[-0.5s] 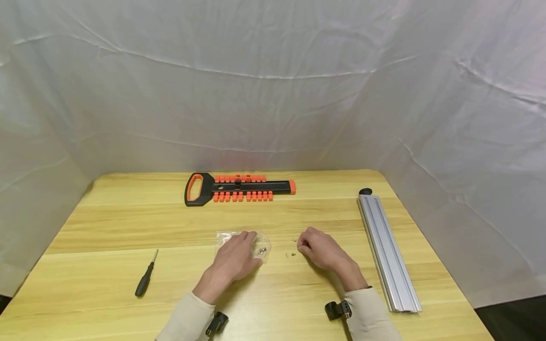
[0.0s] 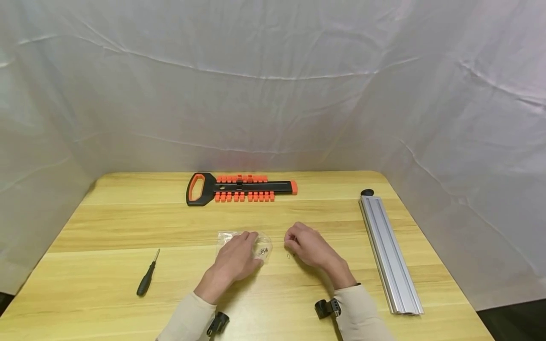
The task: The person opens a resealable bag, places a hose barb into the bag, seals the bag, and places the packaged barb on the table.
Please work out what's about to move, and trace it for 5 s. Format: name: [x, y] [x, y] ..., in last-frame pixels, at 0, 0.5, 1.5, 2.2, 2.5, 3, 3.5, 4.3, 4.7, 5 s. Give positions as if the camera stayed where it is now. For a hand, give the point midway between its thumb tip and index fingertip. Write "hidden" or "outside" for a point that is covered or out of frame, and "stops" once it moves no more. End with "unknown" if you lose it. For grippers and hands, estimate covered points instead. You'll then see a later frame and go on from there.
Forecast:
small dark metal fitting: [286, 245] [265, 249] hidden hidden hidden hidden hidden hidden hidden hidden
right hand: [287, 243] [268, 247] [280, 243] [295, 243] [297, 243] [297, 245] [288, 246] [267, 248] [269, 248] [277, 246]

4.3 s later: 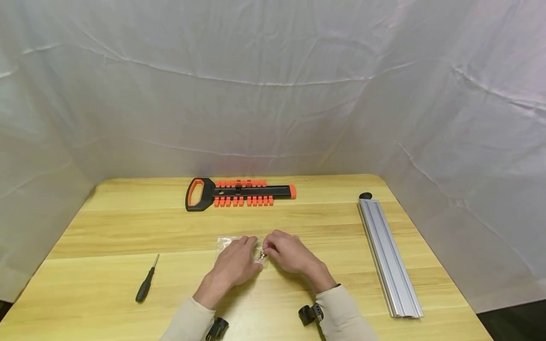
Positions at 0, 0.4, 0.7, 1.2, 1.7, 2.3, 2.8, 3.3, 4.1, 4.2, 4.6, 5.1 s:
small dark metal fitting: [293, 259] [293, 259] [293, 259] [293, 259] [293, 259] [293, 259] [293, 259] [283, 257] [266, 253] hidden hidden hidden
right hand: [266, 252] [268, 252] [277, 250] [292, 254] [298, 259] [296, 259] [296, 259] [286, 253] [269, 253] [271, 253] [282, 253] [291, 256]

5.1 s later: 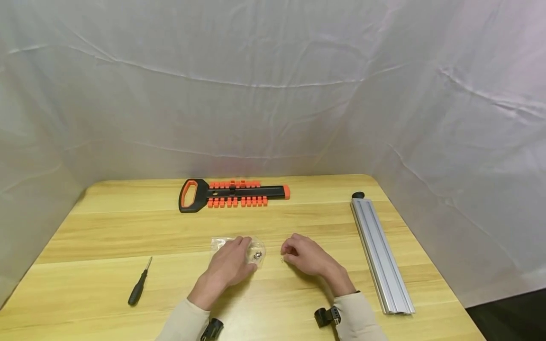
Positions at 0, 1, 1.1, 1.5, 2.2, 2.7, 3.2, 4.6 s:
small silver metal piece: [282, 260] [282, 260] [282, 260] [281, 261] [268, 256] [260, 252] hidden hidden
left hand: [255, 253] [255, 252] [255, 252] [255, 252] [255, 252] [255, 252] [255, 252] [235, 237]
right hand: [285, 256] [285, 262] [285, 262] [283, 262] [277, 255] [262, 252] [257, 256] [259, 261]

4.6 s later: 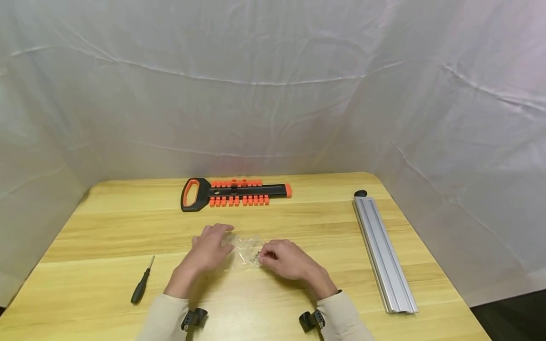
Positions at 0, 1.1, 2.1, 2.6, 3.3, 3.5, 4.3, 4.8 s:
clear resealable plastic bag: [241, 251] [245, 258] [258, 256] [259, 244] [261, 235] [261, 232] [261, 231] [254, 228]
left hand: [236, 236] [224, 256] [242, 276] [244, 267] [247, 261] [248, 250] [248, 221] [247, 214]
right hand: [261, 260] [271, 248] [269, 231] [272, 220] [278, 216] [278, 217] [278, 216] [271, 229]

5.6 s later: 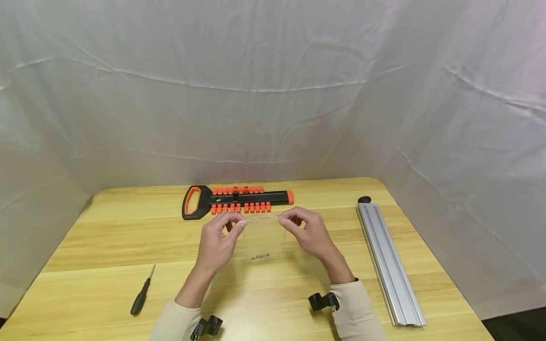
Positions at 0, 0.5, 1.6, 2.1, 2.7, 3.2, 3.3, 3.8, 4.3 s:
clear resealable plastic bag: [261, 238] [261, 236] [261, 237] [262, 240] [263, 244] [264, 248] [264, 248] [263, 247] [267, 243]
left hand: [248, 222] [247, 222] [251, 224] [253, 225] [257, 228] [262, 231] [262, 231] [259, 230] [253, 229]
right hand: [282, 220] [283, 220] [277, 226] [275, 226] [269, 228] [265, 230] [265, 230] [268, 231] [282, 229]

